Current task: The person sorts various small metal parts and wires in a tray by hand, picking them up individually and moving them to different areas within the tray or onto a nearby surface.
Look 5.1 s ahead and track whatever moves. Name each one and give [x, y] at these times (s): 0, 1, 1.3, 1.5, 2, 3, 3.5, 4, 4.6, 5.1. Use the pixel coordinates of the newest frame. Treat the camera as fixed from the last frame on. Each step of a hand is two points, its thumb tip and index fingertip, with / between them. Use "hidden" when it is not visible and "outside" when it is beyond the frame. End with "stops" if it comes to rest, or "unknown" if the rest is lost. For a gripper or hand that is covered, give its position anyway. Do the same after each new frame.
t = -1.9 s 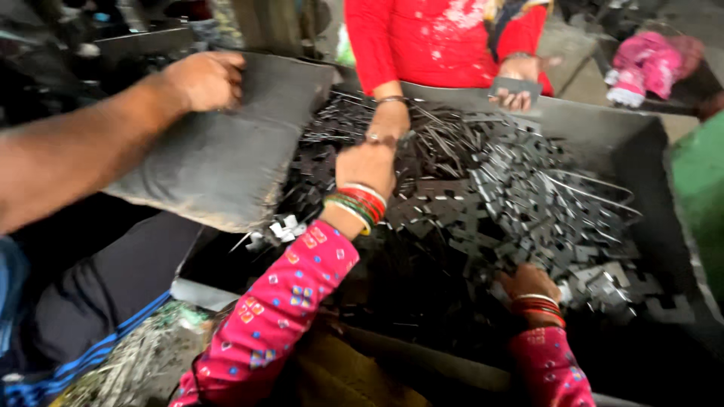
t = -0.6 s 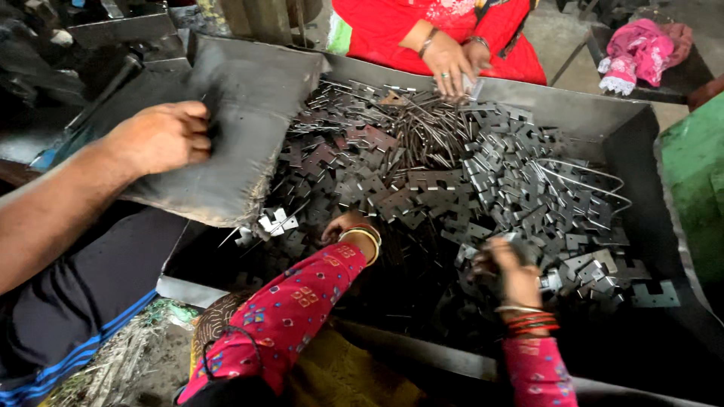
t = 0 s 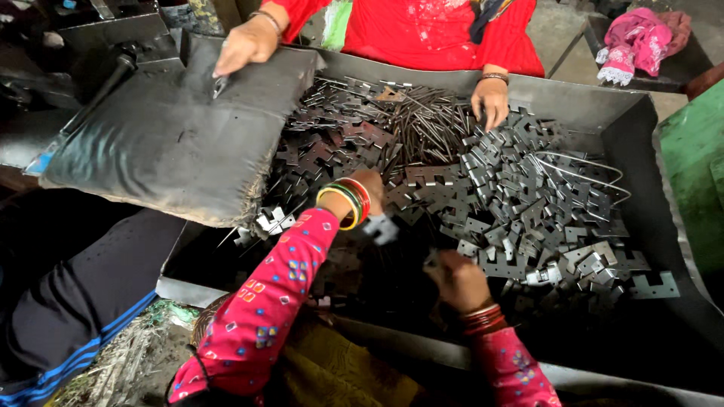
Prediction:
notched steel hinge leaf: hidden hidden [454, 200] [446, 189] [449, 228] hidden hidden hidden hidden hidden
dark steel hinge leaf: [437, 267] [487, 272] [478, 272] [478, 276] [469, 251] hidden hidden hidden hidden hidden
steel hinge leaf with holes: hidden hidden hidden hidden hidden [498, 243] [512, 264] [438, 253] [482, 247] [350, 192]
left hand: [370, 207]/[367, 198] [402, 232]/[401, 227] [447, 203]/[435, 200] [418, 148]/[447, 178] [439, 236]/[441, 230] [383, 169]/[372, 170] [426, 256]/[438, 246] [409, 204]/[406, 193] [485, 268]/[458, 252] [369, 153]/[369, 152]
right hand: [427, 269]/[432, 266] [492, 253]/[485, 249] [491, 253]/[484, 246] [492, 254]/[481, 244] [458, 263]/[469, 246] [511, 246]/[507, 253] [525, 251]/[511, 248] [441, 260]/[444, 255] [504, 237]/[483, 245] [470, 261]/[476, 240]

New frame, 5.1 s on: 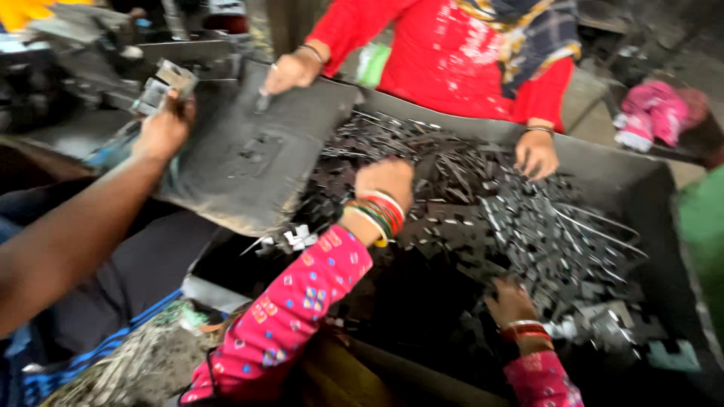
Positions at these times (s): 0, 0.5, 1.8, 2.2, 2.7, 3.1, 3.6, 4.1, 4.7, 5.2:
steel hinge leaf with holes: [381, 216] [260, 148] [269, 155] stops
shiny notched hinge leaf: hidden hidden hidden [428, 261] [451, 239] [454, 218] [470, 277] [469, 231] hidden hidden
grey steel hinge leaf: hidden hidden hidden hidden hidden hidden hidden hidden [481, 312] [521, 288]
left hand: [400, 180]/[399, 179] [238, 131]/[232, 132] [386, 284]/[385, 270] [424, 260]/[428, 247] [444, 207]/[440, 217] [448, 225]/[443, 197] [461, 285]/[461, 276] [452, 243]/[456, 227] [213, 135]/[211, 128] [396, 233]/[392, 225]
right hand: [487, 297]/[494, 276] [480, 297]/[488, 278] [424, 330]/[429, 315] [430, 324]/[433, 312] [530, 292]/[518, 293] [499, 295]/[488, 284] [494, 282]/[482, 273] [471, 316]/[485, 302] [466, 311]/[479, 304] [555, 290]/[549, 283]

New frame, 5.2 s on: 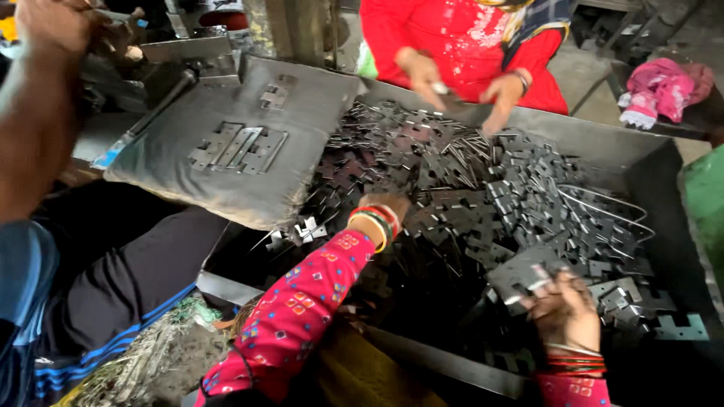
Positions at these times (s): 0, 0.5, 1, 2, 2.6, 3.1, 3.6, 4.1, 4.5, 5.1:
grey steel hinge leaf: [526, 275] [515, 264] [495, 271] hidden hidden hidden hidden hidden hidden hidden
shiny notched hinge leaf: hidden hidden [423, 227] [321, 124] [308, 111] [264, 148] [264, 148] [264, 148] hidden hidden
steel hinge leaf with holes: hidden hidden hidden hidden hidden [532, 283] [533, 281] [533, 279] [479, 277] hidden
notched steel hinge leaf: hidden hidden hidden hidden hidden hidden [422, 245] [433, 231] [472, 274] [258, 135]
left hand: [398, 222]/[394, 214] [375, 238]/[370, 233] [427, 233]/[420, 224] [300, 139]/[301, 141] [329, 126]/[316, 120] [395, 299]/[398, 294] [417, 245]/[410, 238] [445, 216]/[441, 213] [482, 282]/[470, 257] [273, 132]/[274, 133]
right hand: [560, 276]/[554, 270] [494, 273]/[487, 266] [473, 272]/[477, 269] [474, 334]/[467, 302] [473, 336]/[473, 303] [543, 284]/[537, 275] [422, 308]/[432, 297] [505, 277]/[499, 271] [494, 266]/[474, 259] [488, 300]/[501, 287]

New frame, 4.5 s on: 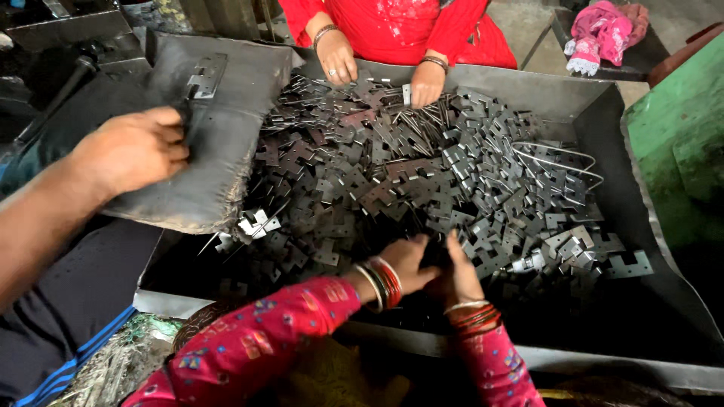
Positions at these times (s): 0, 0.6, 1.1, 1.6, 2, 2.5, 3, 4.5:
notched steel hinge leaf: [432, 251] [181, 136] [196, 155] [196, 155] [196, 155] hidden hidden hidden
grey notched hinge leaf: hidden hidden hidden hidden hidden [404, 185] [440, 222] [210, 143]
left hand: [441, 259]/[427, 235] [198, 130]/[199, 131] [375, 208]/[364, 195] [358, 223]/[357, 210] [358, 216]/[356, 211] [412, 190]/[404, 157] [456, 237]/[427, 203] [360, 202]/[361, 204]
right hand: [452, 240]/[433, 235] [453, 272]/[464, 257] [457, 258]/[458, 245] [461, 237]/[452, 244] [414, 264]/[425, 259] [428, 246]/[430, 243] [460, 228]/[437, 229] [484, 202]/[480, 180]

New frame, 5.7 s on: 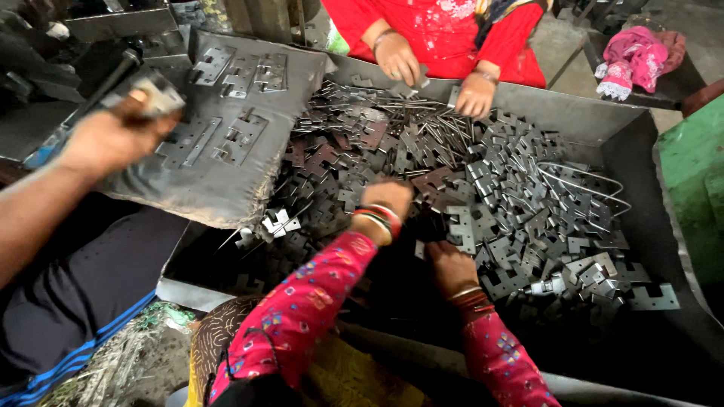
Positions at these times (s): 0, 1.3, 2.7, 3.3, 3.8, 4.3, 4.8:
grey steel hinge leaf: [423, 249] [479, 252] hidden hidden hidden hidden hidden
steel hinge leaf with holes: hidden hidden [521, 226] [412, 249] [510, 248] [467, 230] hidden
notched steel hinge leaf: hidden hidden hidden hidden [406, 180] [401, 166] hidden
left hand: [399, 201]/[398, 203] [468, 251]/[460, 240] [371, 201]/[370, 199] [368, 204]/[367, 204] [401, 183]/[398, 176] [411, 188]/[410, 188] [128, 106]/[126, 109]
right hand: [433, 259]/[430, 253] [502, 236]/[464, 235] [536, 232]/[536, 227] [419, 255]/[421, 251] [503, 235]/[494, 230] [457, 228]/[458, 221] [453, 239]/[468, 227]

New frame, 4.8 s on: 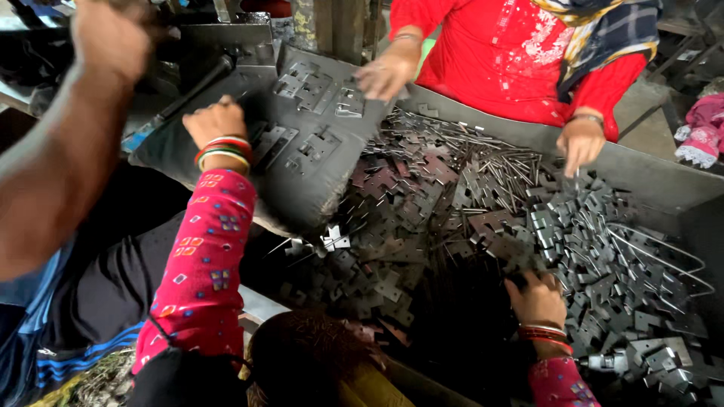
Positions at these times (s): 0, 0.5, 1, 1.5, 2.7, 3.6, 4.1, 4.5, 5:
dark steel hinge leaf: hidden [544, 284] [541, 278] [431, 288] hidden hidden hidden hidden hidden
grey steel hinge leaf: hidden hidden hidden hidden hidden [550, 282] [519, 278] [495, 272] [521, 286]
left hand: [228, 108]/[225, 110] [434, 186]/[430, 175] [403, 243]/[401, 236] [448, 237]/[441, 208] [411, 156]/[408, 152] [428, 244]/[427, 239] [418, 247]/[414, 243] [426, 236]/[421, 231] [520, 278]/[498, 268]
right hand: [506, 283]/[524, 273] [573, 282]/[563, 277] [524, 285]/[520, 281] [423, 300]/[434, 298] [525, 285]/[544, 278] [592, 286]/[588, 281] [506, 273]/[499, 281] [486, 275]/[493, 269] [533, 277]/[510, 271]

